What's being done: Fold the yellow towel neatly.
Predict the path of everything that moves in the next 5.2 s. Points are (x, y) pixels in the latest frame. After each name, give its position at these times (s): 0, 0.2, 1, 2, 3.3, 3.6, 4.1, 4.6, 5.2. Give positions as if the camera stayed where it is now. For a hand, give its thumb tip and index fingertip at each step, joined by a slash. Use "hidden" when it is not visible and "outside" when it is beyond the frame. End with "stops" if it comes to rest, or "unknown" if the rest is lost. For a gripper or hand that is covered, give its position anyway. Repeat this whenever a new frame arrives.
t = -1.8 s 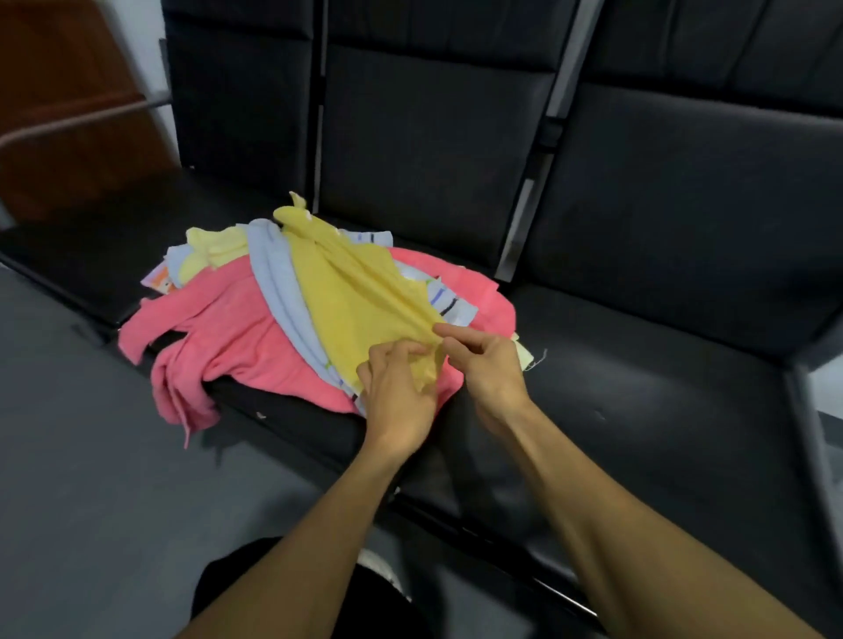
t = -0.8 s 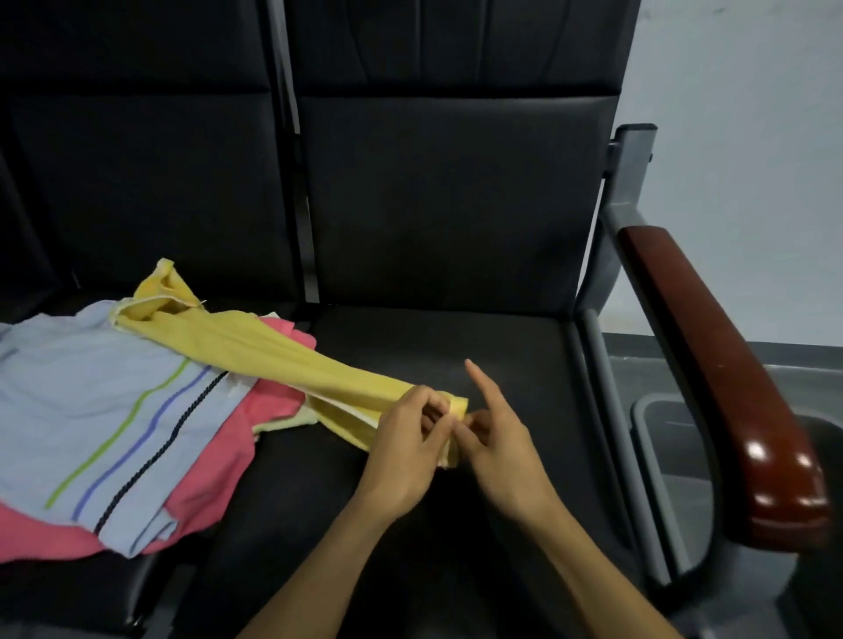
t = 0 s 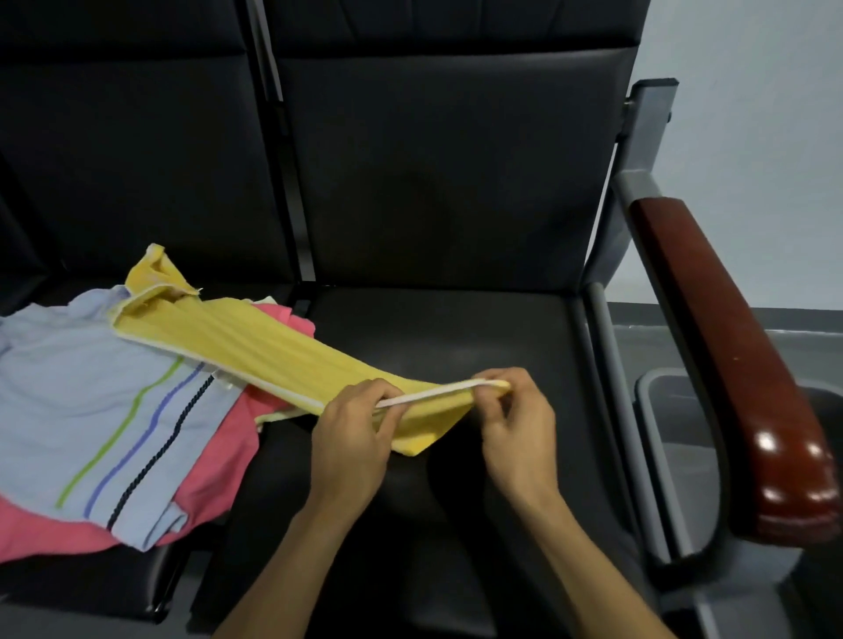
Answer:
yellow towel with white trim: (292, 361) (301, 363) (333, 381) (411, 435) (418, 450) (428, 450) (424, 456) (421, 464) (414, 465)
left hand: (407, 400)/(404, 411) (403, 397)/(408, 401) (412, 405)/(417, 416) (391, 419)/(408, 413) (421, 414)/(398, 422) (424, 416)/(404, 408) (412, 390)/(417, 400) (420, 386)/(435, 422) (410, 390)/(421, 421)
right hand: (481, 385)/(477, 390) (483, 386)/(480, 379) (460, 412)/(471, 370) (499, 390)/(494, 384) (447, 422)/(450, 417) (487, 392)/(491, 392) (459, 409)/(436, 392) (427, 409)/(442, 420) (429, 424)/(445, 436)

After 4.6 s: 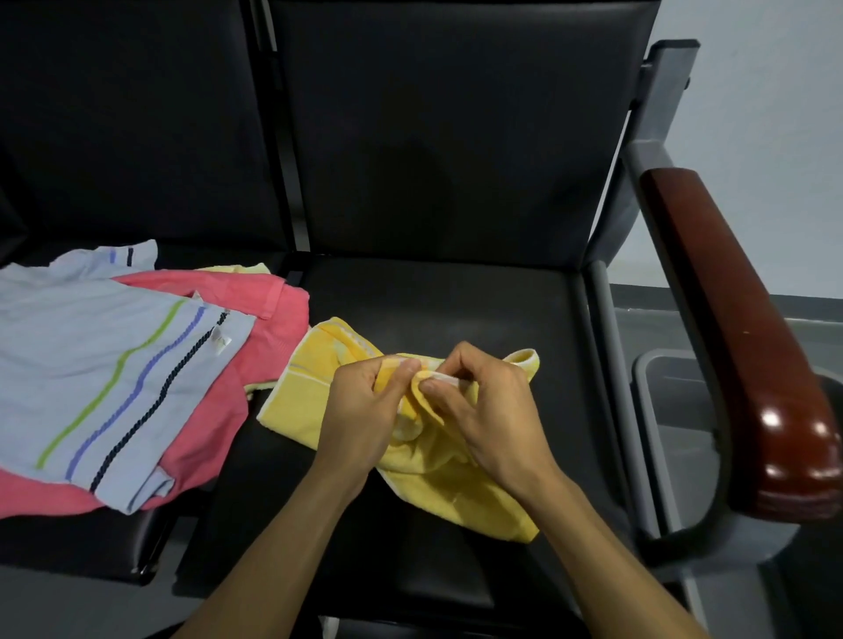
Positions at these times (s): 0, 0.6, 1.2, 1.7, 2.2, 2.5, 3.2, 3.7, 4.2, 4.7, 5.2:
yellow towel with white trim: (414, 432) (407, 433) (377, 432) (367, 448) (387, 499) (393, 467) (363, 464) (347, 472) (365, 504) (367, 478) (369, 456)
left hand: (415, 354)/(429, 391) (404, 357)/(415, 390) (280, 339)/(311, 345) (263, 333)/(281, 350) (426, 432)/(416, 431) (373, 414)/(372, 416) (267, 342)/(269, 372) (241, 357)/(257, 353) (283, 400)/(308, 390) (270, 372)/(279, 363) (246, 350)/(248, 342)
right hand: (422, 377)/(437, 388) (424, 393)/(440, 405) (455, 427)/(479, 419) (485, 406)/(501, 416) (438, 417)/(485, 438) (494, 440)/(493, 437) (517, 456)/(525, 464) (500, 477)/(524, 482) (551, 453)/(565, 479) (552, 422)/(565, 445) (578, 402)/(586, 400)

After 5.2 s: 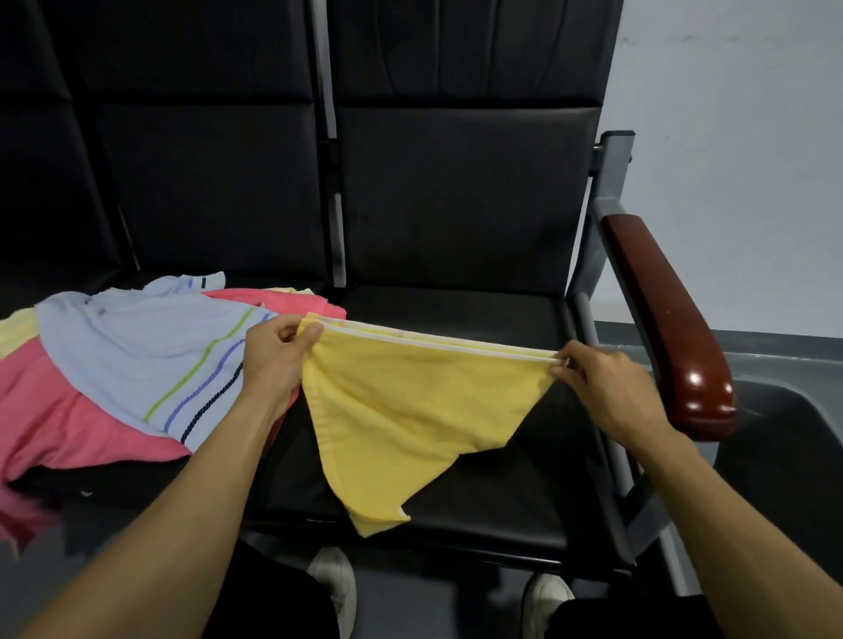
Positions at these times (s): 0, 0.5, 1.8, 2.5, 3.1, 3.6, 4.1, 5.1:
yellow towel with white trim: (402, 402) (405, 383) (450, 390) (447, 432) (448, 455) (446, 452) (450, 458) (427, 435)
left hand: (319, 323)/(319, 319) (306, 296)/(303, 294) (248, 175)/(255, 192) (360, 331)/(360, 340) (446, 355)/(446, 359) (452, 352)/(439, 357) (450, 420)/(452, 405) (388, 330)/(392, 333)
right hand: (553, 363)/(560, 364) (570, 333)/(577, 342) (735, 142)/(718, 161) (545, 326)/(542, 339) (454, 356)/(454, 365) (456, 370)/(439, 364) (471, 386)/(466, 362) (481, 350)/(488, 348)

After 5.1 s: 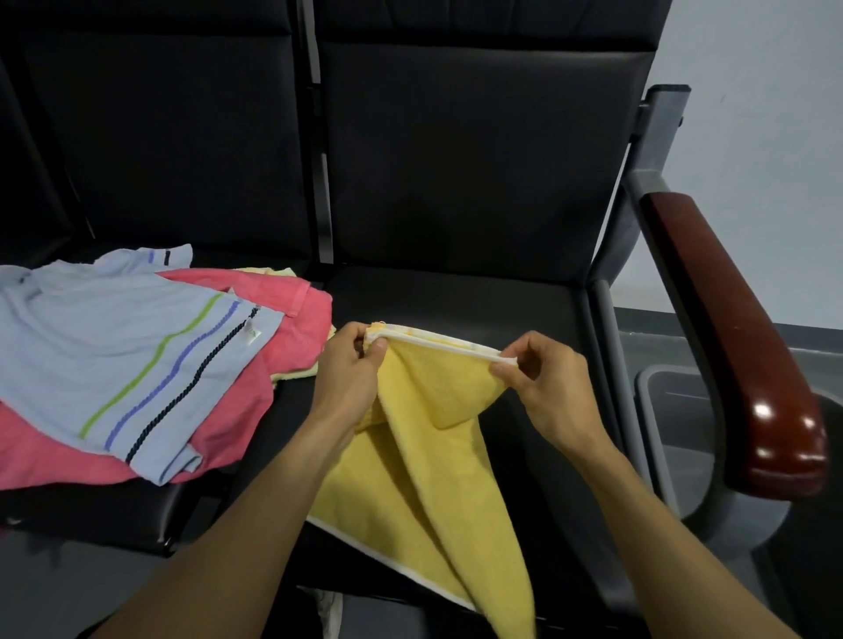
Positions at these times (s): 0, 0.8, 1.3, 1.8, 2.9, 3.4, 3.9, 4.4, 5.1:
yellow towel with white trim: (424, 468) (438, 388) (484, 472) (459, 540) (456, 486) (470, 453) (484, 452) (488, 454) (472, 455)
left hand: (379, 333)/(384, 336) (343, 201)/(354, 210) (234, 73)/(266, 101) (385, 331)/(380, 357) (414, 428)/(430, 390) (417, 425)/(435, 396) (446, 454)/(450, 398) (445, 462)/(457, 388) (458, 451)/(447, 398)
right hand: (494, 363)/(502, 362) (594, 212)/(602, 234) outside (573, 338)/(573, 348) (502, 420)/(517, 392) (515, 433)/(496, 390) (523, 427)/(514, 383) (531, 437)/(519, 382) (465, 436)/(470, 394)

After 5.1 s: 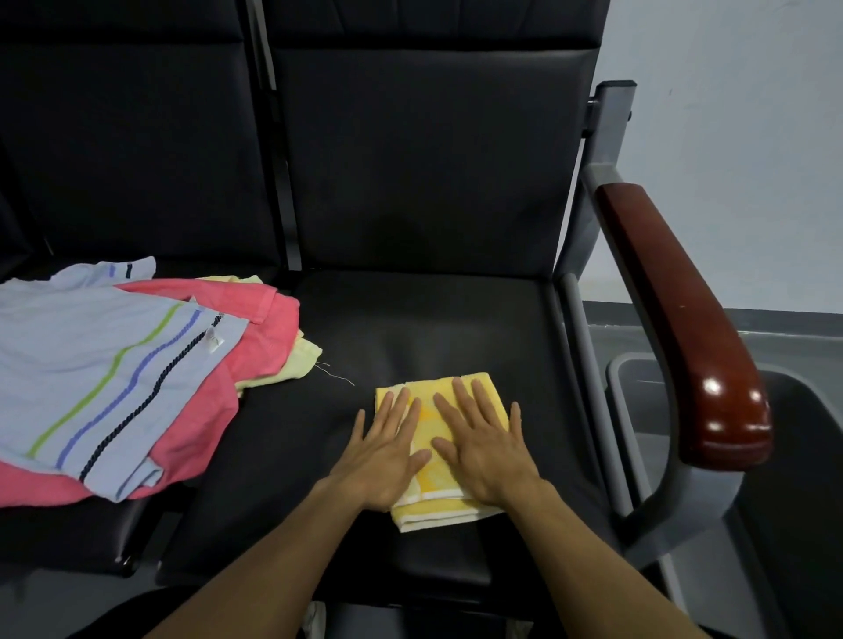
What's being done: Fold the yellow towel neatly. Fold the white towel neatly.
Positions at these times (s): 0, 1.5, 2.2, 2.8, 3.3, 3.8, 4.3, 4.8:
yellow towel with white trim: (441, 451) (422, 338) stops
bluish-white striped towel: (103, 375) (85, 365) (90, 358) (240, 361) (236, 354) (230, 352) (225, 350) (236, 351)
left hand: (428, 448)/(416, 396) (193, 389)/(183, 360) (199, 336)/(209, 346) (464, 402)/(465, 371) (408, 371)/(410, 363) (392, 373)/(399, 354) (414, 369)/(408, 378) (407, 353)/(405, 367)
right hand: (432, 432)/(439, 390) (221, 381)/(197, 370) (226, 361)/(202, 369) (448, 371)/(447, 381) (460, 347)/(449, 351) (436, 354)/(429, 358) (411, 365)/(416, 375) (460, 336)/(461, 347)

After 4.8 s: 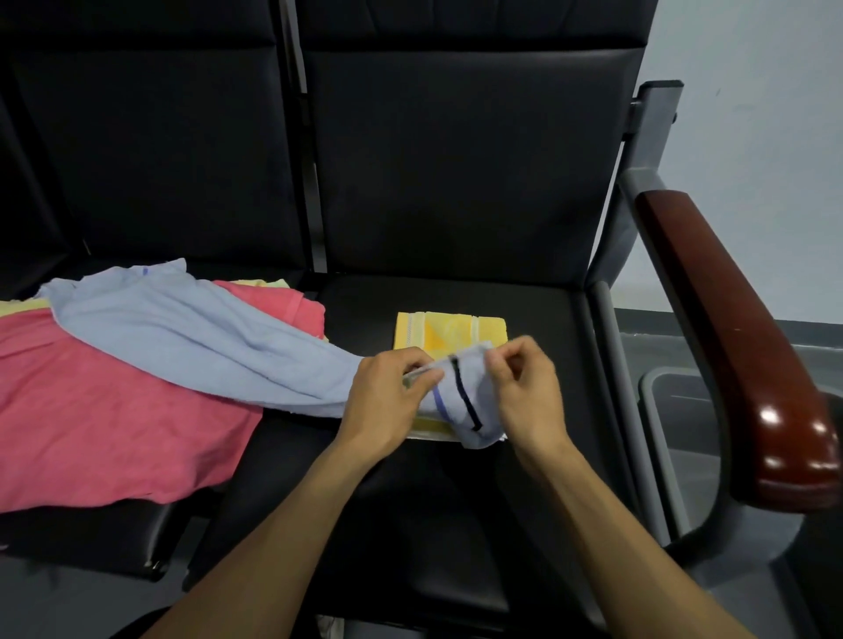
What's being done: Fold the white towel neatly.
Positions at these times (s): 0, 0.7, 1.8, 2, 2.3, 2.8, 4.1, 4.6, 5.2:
bluish-white striped towel: (263, 358) (289, 351) (350, 370) (428, 371) (429, 373) (433, 387) (424, 419) (422, 421) (410, 406)
left hand: (437, 369)/(433, 383) (442, 372)/(442, 382) (435, 375)/(440, 383) (407, 373)/(417, 361) (419, 372)/(431, 372) (412, 358)/(421, 369) (444, 367)/(441, 402) (449, 355)/(458, 395) (359, 365)/(371, 378)
right hand: (491, 352)/(492, 364) (441, 384)/(444, 362) (453, 387)/(448, 368) (528, 358)/(516, 353) (493, 376)/(474, 365) (511, 348)/(501, 354) (455, 389)/(451, 374) (456, 362)/(462, 371) (502, 434)/(502, 419)

